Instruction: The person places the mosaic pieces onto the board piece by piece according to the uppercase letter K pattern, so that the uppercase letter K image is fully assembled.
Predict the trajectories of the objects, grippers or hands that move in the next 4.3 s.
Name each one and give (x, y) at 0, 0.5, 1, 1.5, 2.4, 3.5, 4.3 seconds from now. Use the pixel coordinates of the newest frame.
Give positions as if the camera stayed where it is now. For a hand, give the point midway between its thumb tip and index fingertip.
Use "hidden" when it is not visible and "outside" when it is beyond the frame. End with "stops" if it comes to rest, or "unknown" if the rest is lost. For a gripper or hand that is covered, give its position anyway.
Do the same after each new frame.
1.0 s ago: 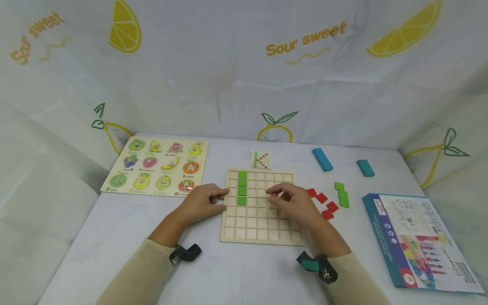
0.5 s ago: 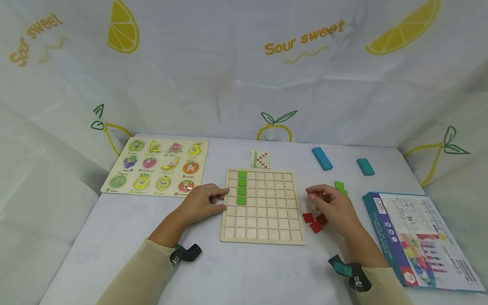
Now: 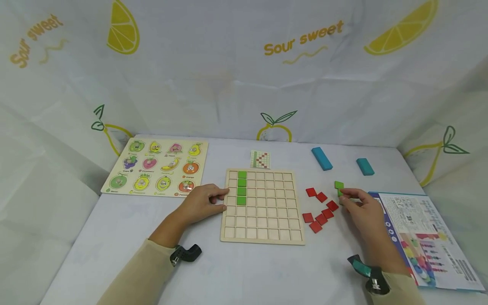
green square tile: (343, 200) (343, 200) (343, 200) (339, 200) (316, 188) (248, 194) (240, 210)
right hand: (347, 193) (352, 198) (351, 200) (352, 200) (328, 184) (259, 192) (248, 210)

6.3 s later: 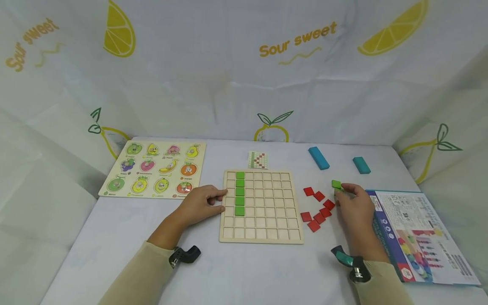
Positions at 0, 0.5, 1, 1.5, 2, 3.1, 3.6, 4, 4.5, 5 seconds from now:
green square tile: hidden (339, 192) (332, 194) (330, 192) (304, 191) (239, 220) stops
right hand: (348, 187) (345, 190) (342, 190) (339, 185) (312, 185) (243, 216) (242, 218) (243, 222) (245, 218) (274, 197)

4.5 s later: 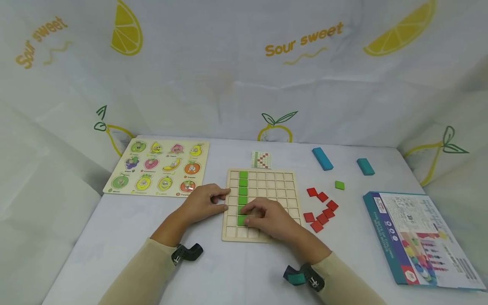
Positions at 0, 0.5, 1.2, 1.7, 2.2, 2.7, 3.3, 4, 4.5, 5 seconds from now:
green square tile: (339, 185) (339, 185) (340, 184) (340, 184) (337, 186) (333, 189) (316, 191) (270, 210) (245, 225) (241, 230)
right hand: (248, 218) (277, 197) (343, 179) (345, 181) (340, 184) (339, 184) (321, 184) (274, 204) (248, 222) (244, 229)

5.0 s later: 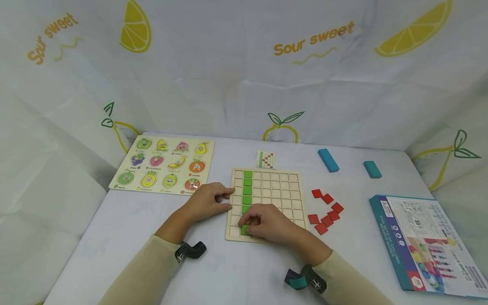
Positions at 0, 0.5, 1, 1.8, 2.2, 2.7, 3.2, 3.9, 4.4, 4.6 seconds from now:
red square tile: (317, 193) (317, 193) (317, 193) (317, 193) (317, 193) (317, 193) (317, 193) (318, 193) (316, 189) (310, 185)
right hand: (248, 229) (247, 233) (248, 235) (277, 219) (306, 202) (326, 193) (324, 193) (326, 191) (324, 187) (319, 182)

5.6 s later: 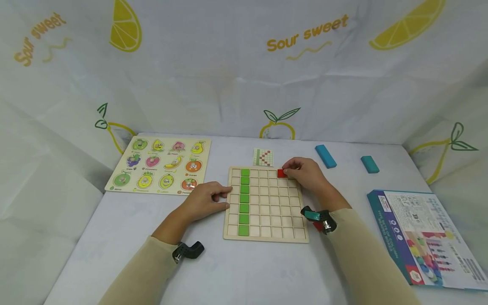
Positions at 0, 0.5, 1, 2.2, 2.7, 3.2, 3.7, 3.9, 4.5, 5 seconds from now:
red square tile: (325, 196) (325, 196) (325, 196) (325, 196) (325, 196) (325, 196) (326, 197) (326, 195) (306, 182) (282, 176)
right hand: (290, 170) (290, 171) (289, 173) (328, 183) (334, 193) (332, 196) (335, 194) (333, 191) (315, 178) (292, 171)

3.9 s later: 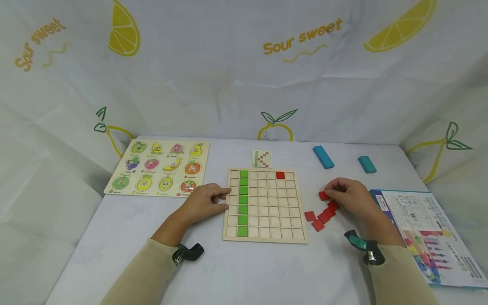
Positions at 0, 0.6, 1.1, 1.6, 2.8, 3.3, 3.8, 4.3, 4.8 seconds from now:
red square tile: (324, 196) (304, 183) (280, 177) (273, 179) stops
right hand: (331, 191) (313, 178) (290, 172) (282, 175) (281, 180) (291, 172) (314, 178) (337, 193) (340, 203)

